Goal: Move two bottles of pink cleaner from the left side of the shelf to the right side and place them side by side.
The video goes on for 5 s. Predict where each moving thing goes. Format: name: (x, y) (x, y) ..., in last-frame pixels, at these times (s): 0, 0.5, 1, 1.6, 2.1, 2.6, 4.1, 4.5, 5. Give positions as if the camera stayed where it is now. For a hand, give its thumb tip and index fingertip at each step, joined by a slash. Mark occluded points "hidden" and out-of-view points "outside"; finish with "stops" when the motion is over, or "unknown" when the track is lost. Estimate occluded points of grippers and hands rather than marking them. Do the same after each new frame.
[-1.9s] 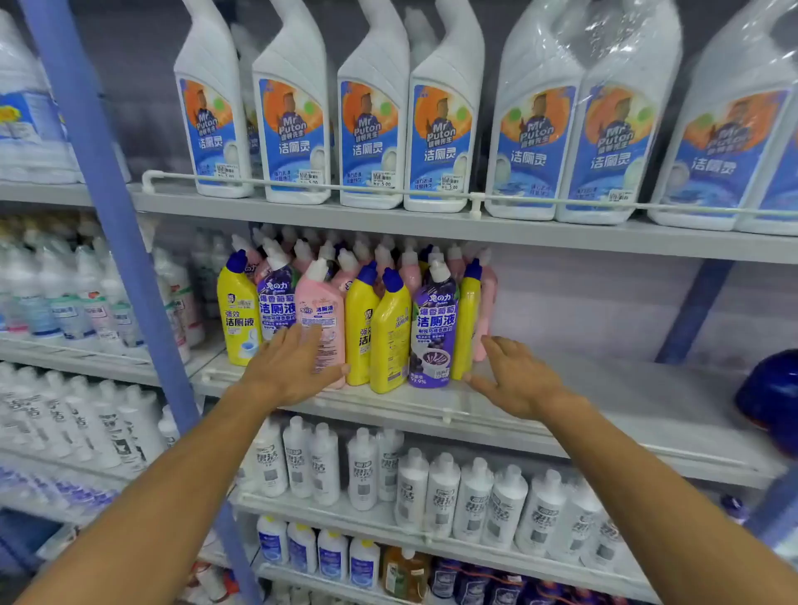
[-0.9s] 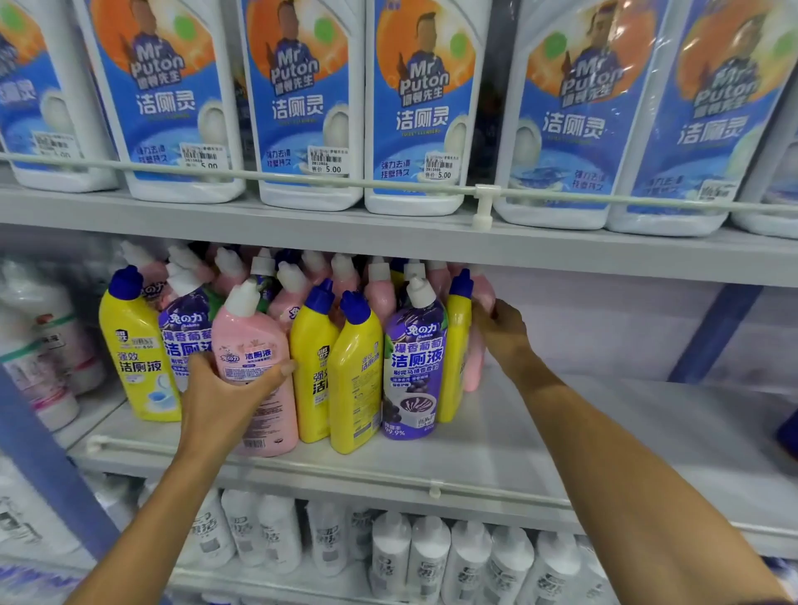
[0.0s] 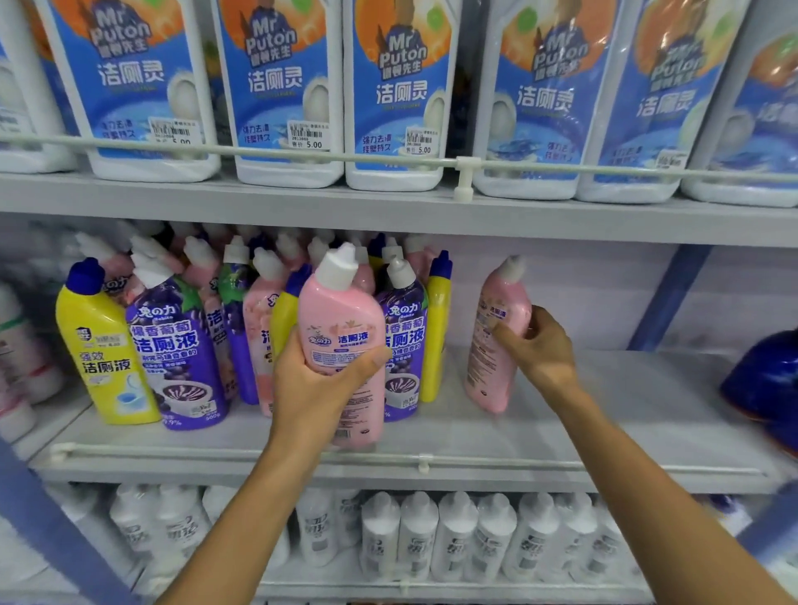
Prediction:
pink cleaner bottle: (342, 349) (481, 342) (576, 331) (602, 348) (626, 344) (599, 346) (587, 306) stops
pink cleaner bottle: (497, 339) (581, 341) (663, 341) (669, 341) (665, 345) (657, 347) (637, 309) stops
left hand: (384, 357)/(349, 329) (515, 346)/(484, 328) (616, 331)/(567, 323) (637, 355)/(600, 339) (643, 335)/(598, 332) (622, 378)/(586, 346) (603, 335)/(577, 321) (574, 334)/(547, 326) (441, 390)/(434, 373)
right hand: (492, 324)/(507, 321) (571, 346)/(577, 335) (656, 351)/(654, 336) (703, 299)/(657, 296) (669, 348)/(648, 327) (641, 376)/(650, 343) (633, 333)/(635, 326) (698, 334)/(669, 337) (624, 363)/(583, 362)

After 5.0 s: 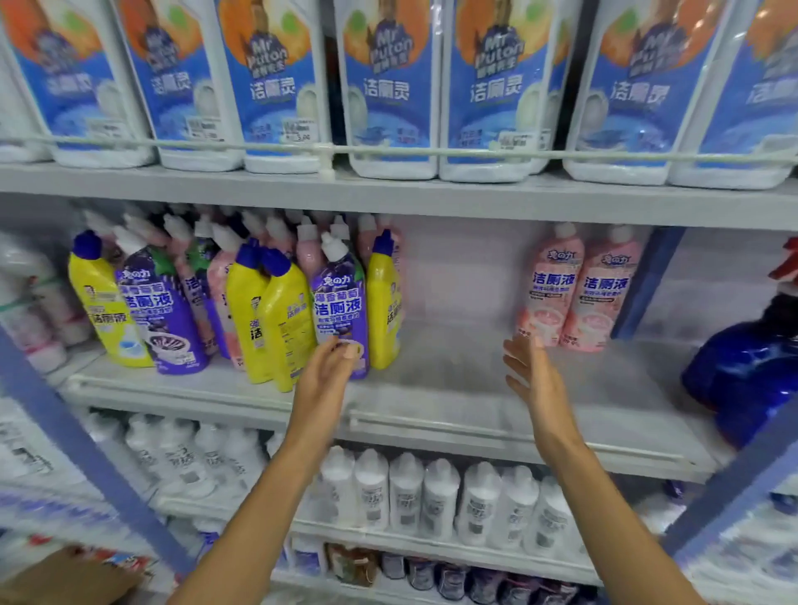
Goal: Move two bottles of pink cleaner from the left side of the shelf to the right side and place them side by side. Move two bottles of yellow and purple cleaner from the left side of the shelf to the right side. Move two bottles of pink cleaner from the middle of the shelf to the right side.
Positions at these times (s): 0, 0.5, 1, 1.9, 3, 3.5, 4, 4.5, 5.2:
yellow cleaner bottle: (288, 324) (288, 324) (294, 323) (406, 305) (416, 294) (415, 305) stops
purple cleaner bottle: (339, 309) (339, 309) (339, 317) (446, 308) (451, 298) stops
pink cleaner bottle: (224, 293) (224, 293) (224, 293) (224, 293) (224, 293) (224, 293) (224, 293) (225, 284) (243, 291)
pink cleaner bottle: hidden (266, 244) (266, 244) (266, 244) (266, 244) (266, 244) (266, 244) (243, 277) (262, 272)
left hand: (353, 351)/(352, 337) (249, 316)/(233, 302) (306, 322)/(295, 314) (417, 314)/(401, 320) (425, 311)/(410, 319) (354, 314)/(350, 303) (210, 331)/(193, 315) (211, 265)/(212, 264) (246, 316)/(232, 304)
right hand: (534, 339)/(512, 339) (378, 286)/(360, 289) (327, 311)/(353, 294) (430, 298)/(454, 299) (439, 294)/(456, 291) (458, 300)/(455, 298) (360, 335)/(367, 322) (281, 251)/(301, 249) (301, 263)/(324, 250)

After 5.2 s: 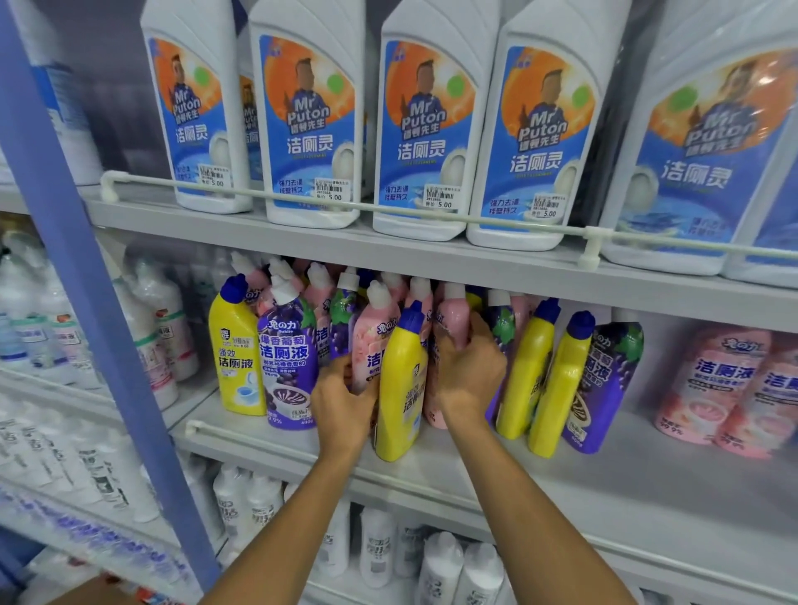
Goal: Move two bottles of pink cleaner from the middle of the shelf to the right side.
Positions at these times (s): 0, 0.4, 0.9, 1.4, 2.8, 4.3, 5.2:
pink cleaner bottle: (372, 347) (354, 375) (355, 372) (338, 369) (734, 442) (705, 392) (730, 394)
pink cleaner bottle: (450, 349) (459, 375) (464, 387) (502, 393) outside (797, 410) outside
left hand: (380, 378)/(362, 362) (367, 395)/(339, 380) (378, 410)/(363, 382) (362, 411)/(352, 374) (772, 500)/(722, 452) (721, 428)/(697, 397) (755, 419)/(704, 403)
right hand: (446, 327)/(469, 314) (459, 351)/(482, 339) (435, 399)/(465, 379) (468, 408)/(487, 389) outside (773, 434)/(794, 408) outside

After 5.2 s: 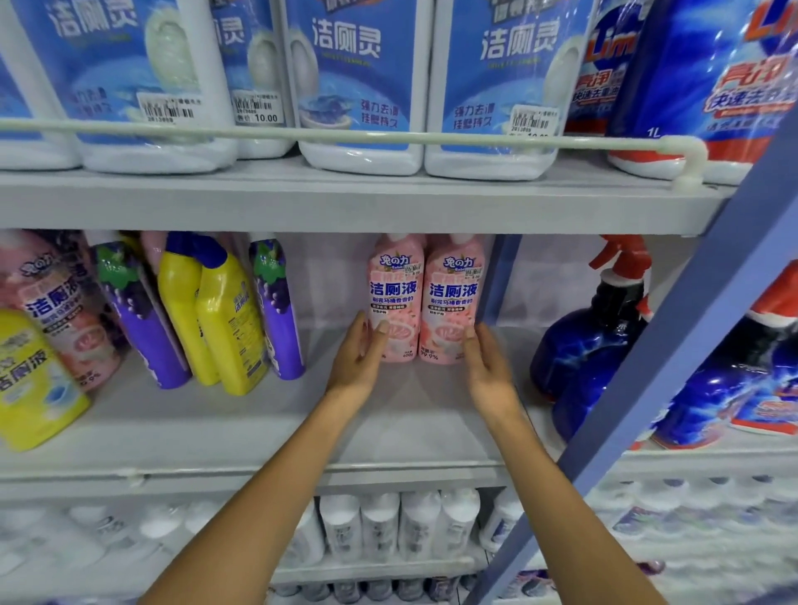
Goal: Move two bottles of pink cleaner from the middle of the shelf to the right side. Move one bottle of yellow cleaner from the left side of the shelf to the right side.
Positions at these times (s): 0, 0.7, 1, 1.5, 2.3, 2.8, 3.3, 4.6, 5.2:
yellow cleaner bottle: (27, 380) (27, 380) (27, 380) (10, 359) (181, 357) (232, 350) stops
pink cleaner bottle: hidden outside outside outside outside outside outside (42, 324) (59, 356)
left hand: (391, 318)/(379, 309) outside/(74, 442) outside outside (119, 346)/(137, 336) (188, 346)/(202, 336) outside (29, 315)/(5, 297) (24, 388)/(13, 350)
right hand: (465, 329)/(465, 319) (258, 434)/(254, 416) (86, 422)/(101, 404) (20, 323)/(1, 334) (181, 350)/(184, 354) (232, 342)/(229, 352) (107, 371)/(163, 347) (13, 305)/(55, 289) (23, 379)/(69, 351)

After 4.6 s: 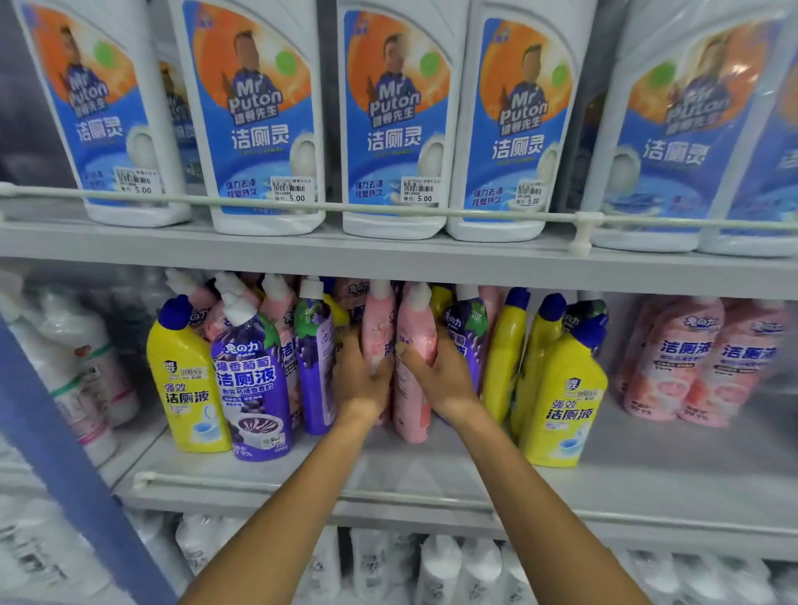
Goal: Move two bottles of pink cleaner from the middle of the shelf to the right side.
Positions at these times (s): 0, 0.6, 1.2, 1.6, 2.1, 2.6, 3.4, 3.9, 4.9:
pink cleaner bottle: (378, 343) (419, 383) (708, 392) (745, 400) (715, 390) (686, 375) (696, 368) (704, 368) (698, 368)
pink cleaner bottle: (414, 362) (471, 391) (769, 406) outside outside (772, 393) (758, 375) (761, 373) (757, 380)
left hand: (392, 353)/(367, 337) (441, 417)/(427, 383) (711, 447)/(692, 407) (750, 439)/(729, 397) (709, 433)/(689, 395) (684, 416)/(660, 386) (722, 410)/(673, 382) (746, 407)/(681, 384) (723, 432)/(647, 405)
right hand: (400, 345)/(411, 333) (447, 409)/(461, 387) (738, 418)/(742, 400) (788, 413)/(781, 398) outside (771, 425)/(793, 399) (758, 402)/(768, 380) (763, 399)/(773, 377) outside/(789, 424)

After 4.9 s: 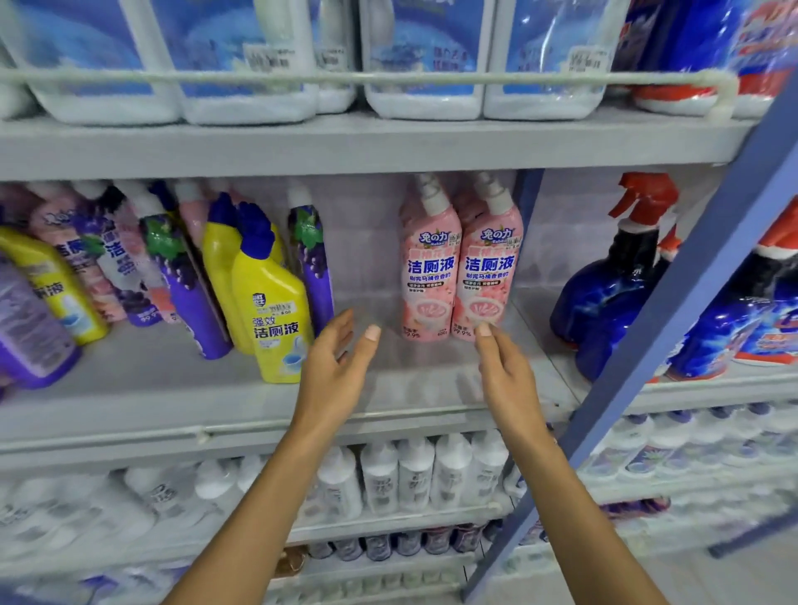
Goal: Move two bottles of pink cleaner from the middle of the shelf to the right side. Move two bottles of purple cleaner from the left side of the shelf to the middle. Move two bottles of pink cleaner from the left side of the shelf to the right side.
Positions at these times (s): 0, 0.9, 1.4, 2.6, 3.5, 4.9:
purple cleaner bottle: hidden outside outside (80, 298) (59, 287) (59, 287)
purple cleaner bottle: (22, 324) (22, 324) (22, 324) (186, 316) (130, 284) (131, 310)
pink cleaner bottle: hidden outside outside outside outside (2, 327)
left hand: (381, 329)/(356, 312) outside outside (105, 299)/(84, 293) outside outside
right hand: (482, 324)/(475, 313) (103, 330)/(103, 329) outside/(28, 276) (105, 301)/(154, 272) outside/(48, 280) (10, 339)/(26, 334)

